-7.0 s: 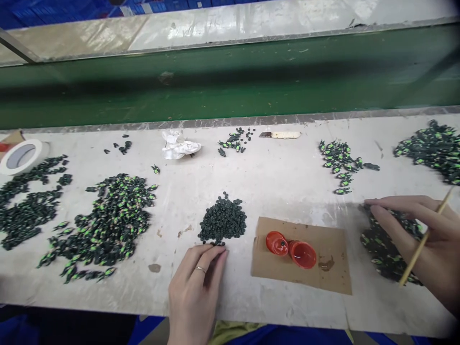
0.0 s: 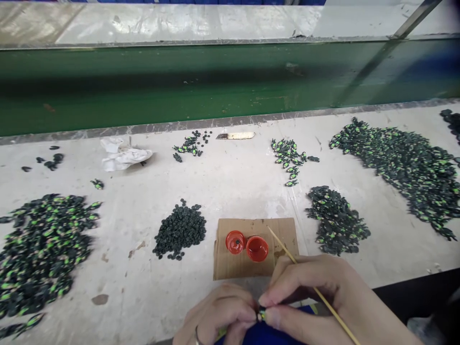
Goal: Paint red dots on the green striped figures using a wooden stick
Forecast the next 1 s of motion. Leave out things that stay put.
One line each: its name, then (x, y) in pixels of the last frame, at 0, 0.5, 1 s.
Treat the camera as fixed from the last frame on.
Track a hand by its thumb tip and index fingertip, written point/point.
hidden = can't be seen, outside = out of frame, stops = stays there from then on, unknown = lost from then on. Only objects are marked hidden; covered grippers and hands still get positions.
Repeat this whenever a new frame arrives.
thin wooden stick: (313, 286) (322, 215) (331, 214)
green striped black figure: (262, 314) (282, 200) (285, 194)
right hand: (260, 315)/(255, 321) (285, 200)/(286, 204) (304, 202)/(300, 200)

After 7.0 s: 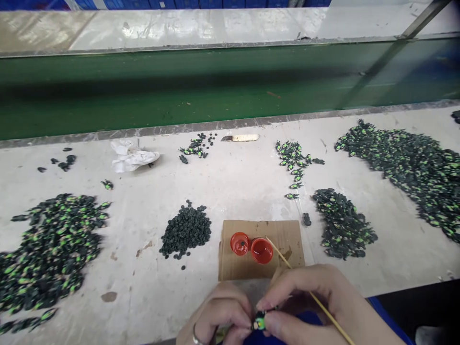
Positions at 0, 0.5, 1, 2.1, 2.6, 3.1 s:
thin wooden stick: (309, 290) (311, 288) (326, 223) (346, 237) (343, 253) (319, 269)
green striped black figure: (259, 322) (262, 325) (280, 206) (282, 196) stops
right hand: (256, 320)/(252, 322) (264, 321)/(259, 332) (283, 215)/(282, 218) (307, 217)/(309, 219) (311, 240)/(311, 248) (281, 252)/(276, 269)

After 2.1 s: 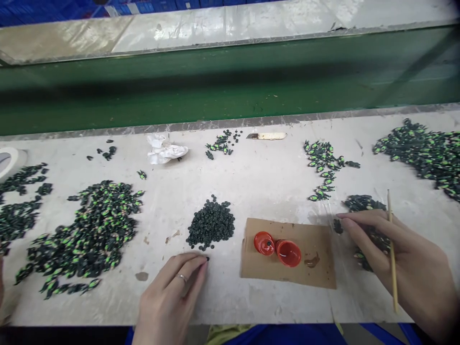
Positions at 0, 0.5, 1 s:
thin wooden stick: (392, 251) (396, 268) (364, 283)
left hand: (202, 268)/(205, 262) (184, 271)/(204, 271) (210, 265)/(223, 264)
right hand: (343, 224)/(342, 226) (354, 249)/(351, 258) (315, 257)/(309, 275)

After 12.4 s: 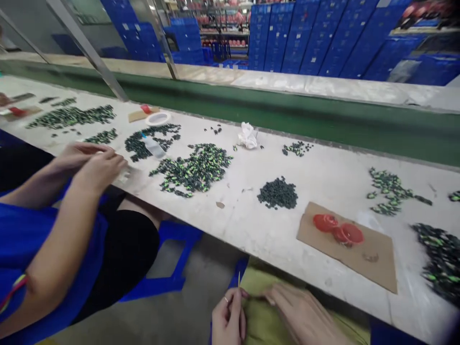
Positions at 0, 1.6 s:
right hand: (264, 311)/(262, 293) (253, 288)/(248, 276)

